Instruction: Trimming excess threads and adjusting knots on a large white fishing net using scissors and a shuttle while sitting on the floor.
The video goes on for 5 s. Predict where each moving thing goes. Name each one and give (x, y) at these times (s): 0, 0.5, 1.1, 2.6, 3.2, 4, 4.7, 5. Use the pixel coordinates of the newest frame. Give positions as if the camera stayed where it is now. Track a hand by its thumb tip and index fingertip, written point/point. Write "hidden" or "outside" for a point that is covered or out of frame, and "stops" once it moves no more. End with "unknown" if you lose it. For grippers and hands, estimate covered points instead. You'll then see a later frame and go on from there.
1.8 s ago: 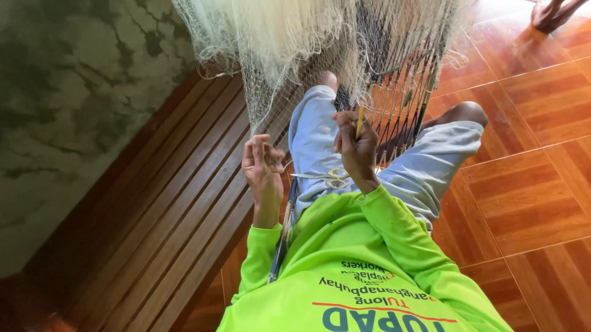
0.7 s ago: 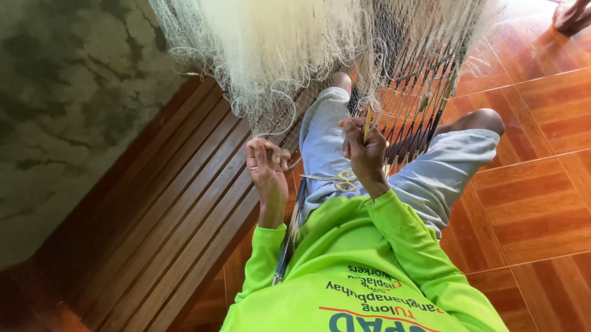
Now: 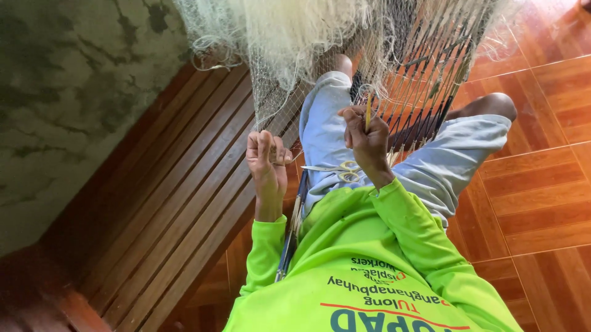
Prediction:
yellow netting shuttle: (368, 116) (372, 117) (369, 119) (357, 123) (354, 122) hidden hidden hidden
large white fishing net: (291, 37) (300, 32) (292, 27) (296, 41) (286, 36) (284, 48) (293, 60) (282, 60)
left hand: (261, 133)/(263, 147) (251, 131)/(257, 146) (262, 134)/(258, 146) (262, 129)/(274, 130) (264, 129)/(274, 132) (262, 132)/(264, 131) (270, 134)/(271, 136) (260, 133)/(261, 134)
right hand: (351, 113)/(340, 116) (354, 112)/(343, 118) (351, 116)/(341, 119) (339, 123)/(331, 126) (338, 123)/(331, 127) (412, 139)/(414, 142) outside outside

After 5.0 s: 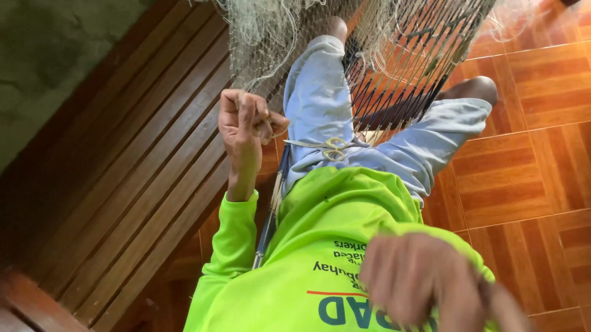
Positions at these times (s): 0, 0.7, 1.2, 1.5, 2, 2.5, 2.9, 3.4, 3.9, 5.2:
yellow netting shuttle: hidden (334, 99) (317, 92) (315, 97) (313, 113) (308, 124) (324, 108) (302, 96) (312, 106) (274, 130)
large white fishing net: (277, 20) (287, 18) (283, 17) (286, 17) (288, 15) outside outside outside outside outside
left hand: (248, 103)/(249, 105) (268, 88)/(270, 93) (270, 93)/(266, 91) (272, 94)/(267, 90) (277, 90)/(272, 89) (292, 89)/(263, 55) (312, 105)/(317, 123) (285, 100)/(299, 97) (294, 119)/(299, 89) (302, 116)/(318, 128)
right hand: outside/(448, 322) (353, 98)/(343, 93) (338, 92)/(333, 85) (339, 97)/(327, 87) (339, 109)/(329, 102) (326, 116)/(316, 110) (319, 119)/(311, 107) (364, 127)/(355, 119) (374, 137)/(367, 135) (343, 145)/(334, 143)

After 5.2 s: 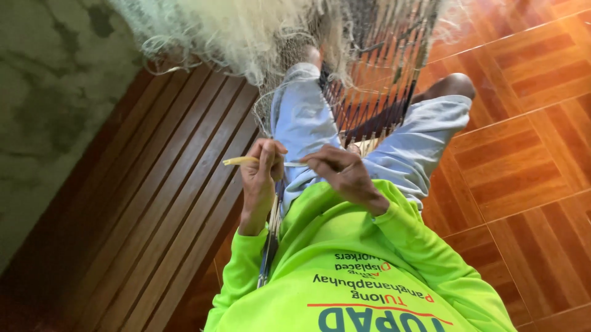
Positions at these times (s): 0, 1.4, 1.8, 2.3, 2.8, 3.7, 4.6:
yellow netting shuttle: (244, 160) (209, 164) (209, 177) (208, 169) (232, 165) (228, 189) (231, 185)
large white fishing net: (245, 30) (233, 46) (231, 37) stops
left hand: (267, 143)/(285, 151) (227, 140)/(245, 143) (217, 151)/(235, 141) (230, 148)/(235, 150) (269, 150)/(278, 145) (270, 157)/(273, 155) (269, 157)/(274, 156)
right hand: (311, 162)/(303, 162) (356, 157)/(360, 154) (345, 171)/(344, 171) (318, 167)/(314, 169) (313, 164)/(309, 166) (277, 153)/(274, 149) (282, 154)/(262, 145)

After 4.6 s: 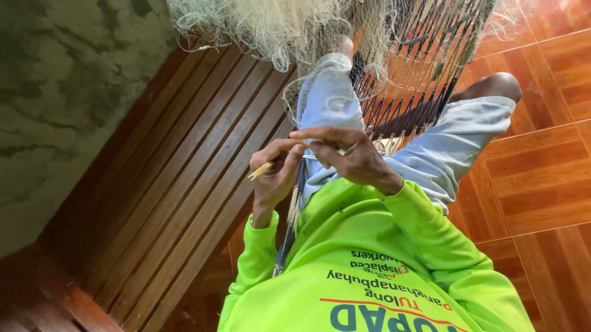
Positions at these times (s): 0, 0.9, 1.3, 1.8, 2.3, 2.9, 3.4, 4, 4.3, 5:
yellow netting shuttle: (262, 170) (262, 176) (259, 163) (255, 165) (253, 163) (259, 163) (275, 174) (282, 187) (293, 165) (318, 167)
left hand: (302, 146)/(307, 145) (298, 150)/(304, 150) (299, 150)/(304, 156) (299, 148)/(303, 155) (294, 144)/(303, 147) (292, 143)/(301, 144) (305, 159)/(299, 127) (306, 183)/(321, 177) (314, 164)/(327, 153) (330, 188)/(322, 138)
right hand: (316, 144)/(297, 133) (320, 130)/(311, 131) (315, 149)/(300, 142) (310, 148)/(309, 145) (314, 138)/(314, 135) (321, 133)/(321, 128) (315, 115)/(314, 111) (322, 99)/(323, 99) (312, 163)/(307, 125) (340, 171)/(328, 172)

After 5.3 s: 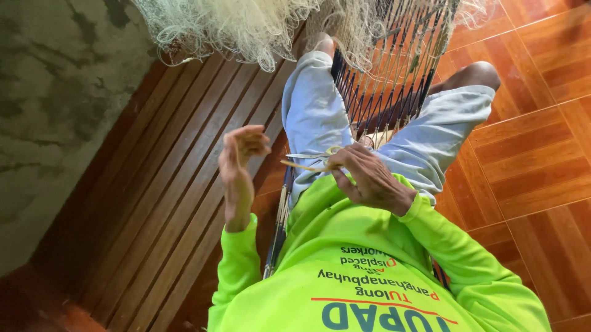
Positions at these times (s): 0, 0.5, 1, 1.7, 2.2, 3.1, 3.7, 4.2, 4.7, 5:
yellow netting shuttle: (310, 169) (318, 190) (337, 235) (353, 116) (354, 113) (370, 120) (360, 128) stops
large white fishing net: (253, 23) (253, 23) (253, 23) (246, 34) (248, 34) (246, 35) (239, 38) (245, 37) (250, 36) (244, 36)
left hand: (226, 139)/(262, 128) (284, 105)/(298, 108) (291, 47)/(321, 43) (275, 126)/(275, 124) (274, 133)/(275, 129) (274, 133)/(267, 139) (227, 123)/(265, 138) (264, 126)/(260, 143) (254, 125)/(261, 144) (256, 132)/(272, 137)
right hand: (334, 172)/(330, 169) (341, 196)/(325, 190) (339, 240)/(343, 230) (324, 116)/(308, 108) (316, 118)/(309, 118) (328, 129)/(322, 133) (318, 138)/(315, 142) (315, 143)/(311, 145) (314, 142)/(310, 144) (317, 139)/(313, 136)

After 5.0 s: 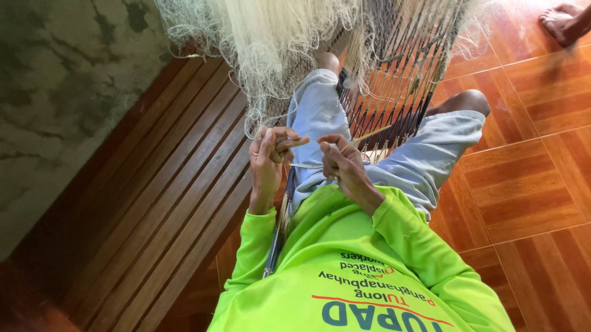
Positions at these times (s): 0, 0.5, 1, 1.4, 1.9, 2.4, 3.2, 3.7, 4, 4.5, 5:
yellow netting shuttle: (366, 136) (440, 159) (483, 171) (455, 160) (438, 150) (464, 138) (395, 143) (331, 166) (322, 185) (316, 185) (331, 145)
large white fishing net: (272, 41) (263, 50) (263, 54) (267, 50) (265, 51) (268, 53) (270, 48) (272, 40) (270, 39) stops
left hand: (267, 133)/(283, 140) (262, 135)/(280, 142) (266, 136)/(278, 147) (266, 131)/(284, 145) (262, 133)/(281, 147) (265, 132)/(282, 146) (269, 134)/(289, 143) (268, 137)/(289, 145) (287, 141)/(284, 159) (298, 146)/(289, 148) (271, 147)/(290, 140)
right hand: (325, 145)/(321, 142) (423, 142)/(399, 145) (468, 148)/(463, 143) (423, 151)/(418, 137) (412, 153)/(409, 138) (435, 149)/(429, 128) (387, 155)/(371, 150) (306, 170)/(301, 168) (298, 185)/(292, 181) (289, 182)/(283, 176) (300, 162)/(301, 156)

